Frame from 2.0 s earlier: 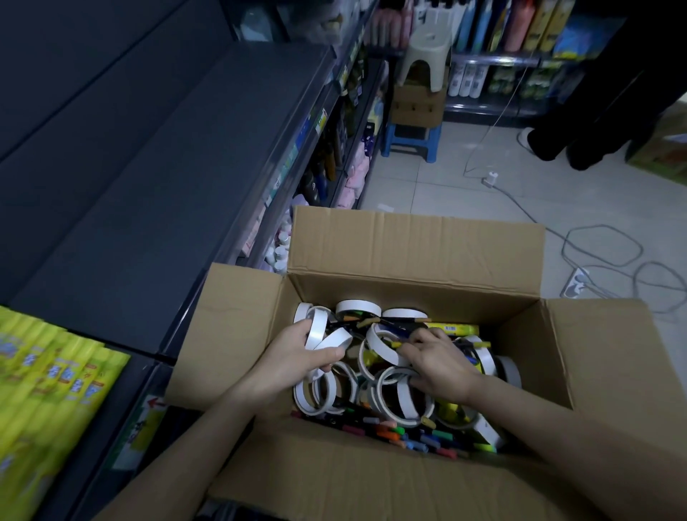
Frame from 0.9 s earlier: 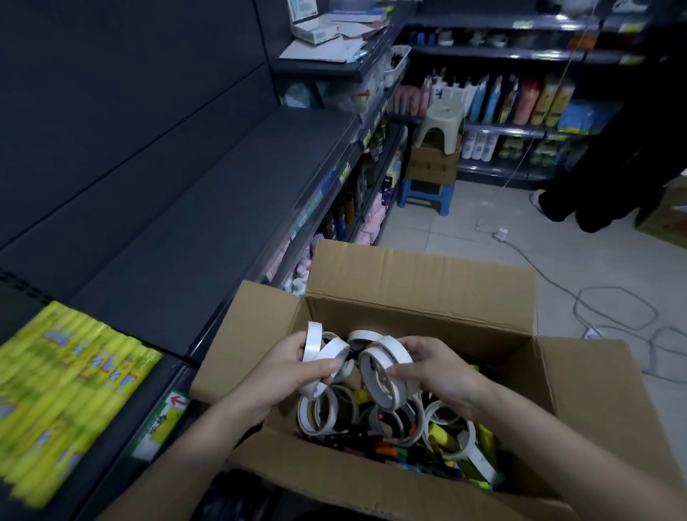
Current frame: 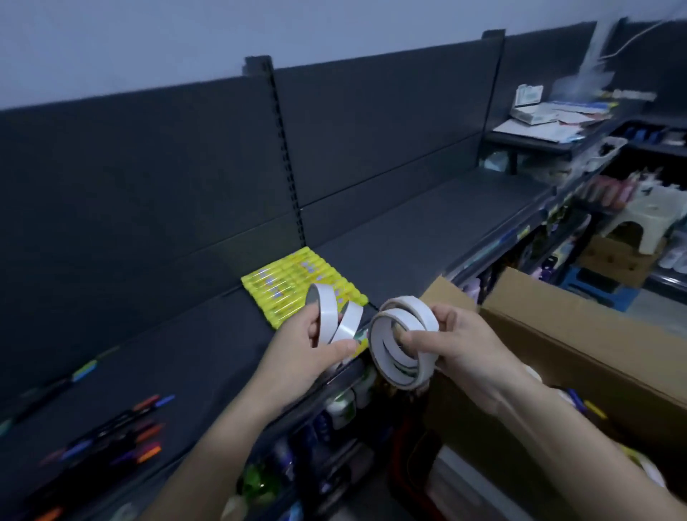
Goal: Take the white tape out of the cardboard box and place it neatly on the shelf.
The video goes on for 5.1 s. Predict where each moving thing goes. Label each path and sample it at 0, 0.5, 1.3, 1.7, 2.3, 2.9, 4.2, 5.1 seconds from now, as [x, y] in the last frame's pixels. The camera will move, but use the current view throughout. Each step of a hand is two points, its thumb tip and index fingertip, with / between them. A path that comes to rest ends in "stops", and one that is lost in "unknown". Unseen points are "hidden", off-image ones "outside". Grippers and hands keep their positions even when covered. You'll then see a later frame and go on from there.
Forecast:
bunch of white tape rolls: [334, 318] outside outside outside outside outside outside hidden
bunch of white tape rolls: [404, 342] [83, 502] outside outside outside outside outside hidden
left hand: [357, 346]/[343, 335] [56, 506]/[45, 486] outside outside outside outside outside outside
right hand: [397, 341]/[395, 324] [108, 484]/[114, 464] outside outside outside outside outside outside

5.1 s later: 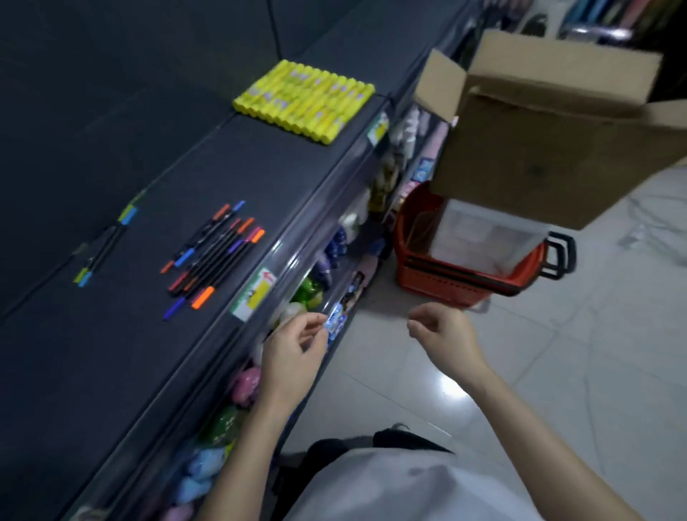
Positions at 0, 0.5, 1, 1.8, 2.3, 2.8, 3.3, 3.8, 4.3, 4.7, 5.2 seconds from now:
bunch of white tape rolls: hidden hidden hidden [519, 154] [519, 154] [511, 154] [508, 143] [503, 148] [517, 160] [518, 179] [531, 172]
bunch of white tape rolls: hidden hidden hidden [565, 164] [565, 164] [556, 173] [547, 188] [560, 173] [584, 130] [595, 125] [601, 122]
left hand: [321, 332]/[326, 320] [458, 288]/[466, 279] [520, 138]/[528, 128] [544, 126]/[528, 126] [535, 137]/[521, 140] [506, 155]/[506, 159] [493, 138]/[498, 133] [492, 137]/[503, 135] [521, 153]/[521, 152] [522, 167]/[517, 169] [541, 165]/[524, 171]
right hand: [410, 322]/[405, 319] [550, 304]/[544, 298] [604, 171]/[597, 168] [573, 133]/[576, 137] [554, 151]/[551, 154] [559, 166]/[554, 161] [539, 166]/[531, 166] [560, 157]/[558, 157] [593, 131]/[591, 133] [601, 124]/[597, 118] [603, 119]/[598, 115]

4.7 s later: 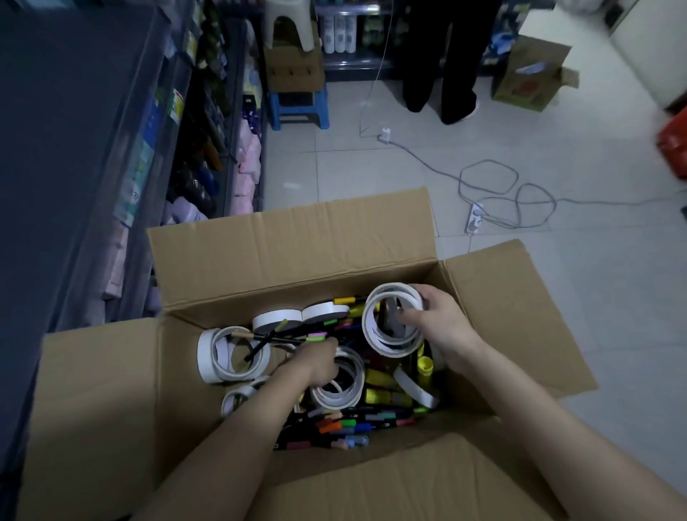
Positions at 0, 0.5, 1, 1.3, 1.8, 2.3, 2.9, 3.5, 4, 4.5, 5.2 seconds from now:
bunch of white tape rolls: [338, 378] [347, 377] [340, 353] [324, 340] [282, 359] [231, 434] hidden hidden hidden hidden hidden
bunch of white tape rolls: [393, 319] [397, 321] [396, 329] [391, 322] [369, 353] [321, 404] hidden hidden hidden hidden hidden
left hand: [334, 365]/[331, 354] [355, 381]/[339, 366] [341, 369]/[333, 349] [326, 353]/[317, 335] [280, 370]/[258, 347] [224, 461]/[195, 447] unknown
right hand: [399, 316]/[390, 302] [399, 320]/[390, 301] [391, 316]/[393, 299] [386, 320]/[389, 288] [356, 348]/[357, 314] [296, 434]/[302, 326] unknown

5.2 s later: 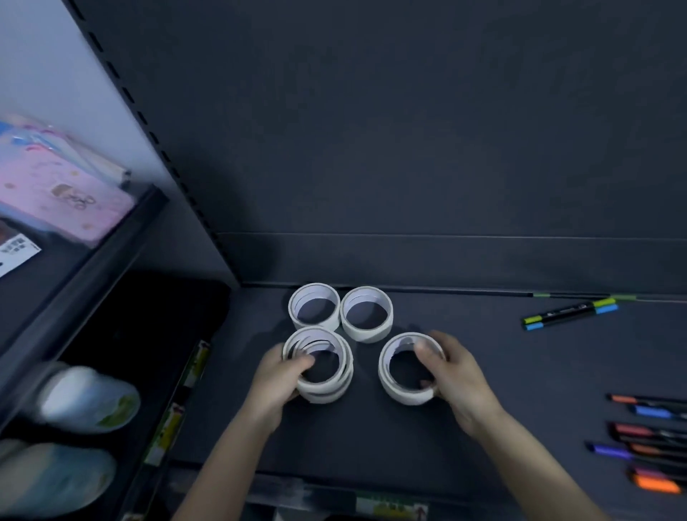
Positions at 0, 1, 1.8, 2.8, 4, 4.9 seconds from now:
bunch of white tape rolls: [319, 364] [321, 368] [321, 368] [321, 368] [317, 353] [311, 351]
bunch of white tape rolls: [411, 368] [400, 379] [400, 379] [400, 379] [371, 356] [362, 356]
left hand: [312, 359]/[313, 355] [323, 334]/[291, 281] [325, 326]/[304, 277] [327, 329]/[300, 278] [319, 381]/[290, 321] [319, 381]/[286, 315]
right hand: [414, 341]/[415, 334] [362, 338]/[400, 279] [346, 329]/[378, 271] [350, 326]/[382, 269] [363, 385]/[386, 349] [354, 387]/[377, 343]

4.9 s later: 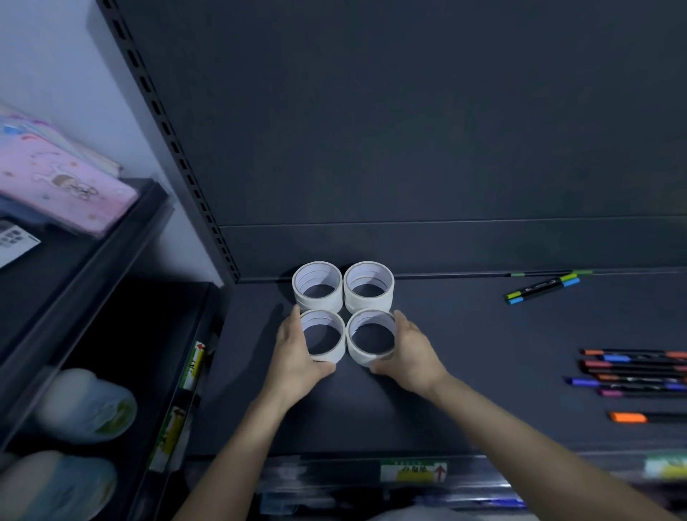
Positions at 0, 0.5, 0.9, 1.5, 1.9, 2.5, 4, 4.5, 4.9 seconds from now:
left hand: [334, 363]/[295, 303] [382, 355]/[382, 330] [540, 410]/[557, 393] outside outside outside outside outside outside
right hand: [367, 364]/[384, 323] [446, 368]/[452, 353] [616, 439]/[612, 423] outside outside unknown

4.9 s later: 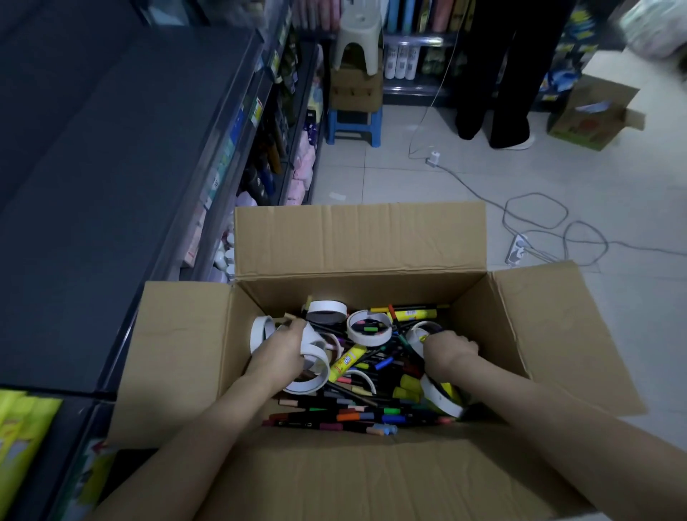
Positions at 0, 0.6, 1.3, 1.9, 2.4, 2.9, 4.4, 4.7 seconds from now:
bunch of white tape rolls: [305, 361] [315, 351] [306, 350] [313, 353] [312, 364] [287, 321] [291, 401] outside
bunch of white tape rolls: [425, 339] [423, 341] [424, 340] [431, 346] [447, 375] [411, 347] [379, 362] outside
left hand: [305, 354]/[303, 324] [311, 347]/[303, 311] [315, 346]/[291, 307] [320, 353]/[303, 314] [333, 365]/[305, 313] [299, 342]/[302, 279] [288, 400]/[277, 359] outside
right hand: [437, 359]/[435, 361] [438, 359]/[452, 351] [417, 355]/[416, 342] [437, 362]/[435, 365] [438, 389]/[443, 383] [409, 364]/[417, 347] [370, 361]/[352, 345] outside/[221, 508]

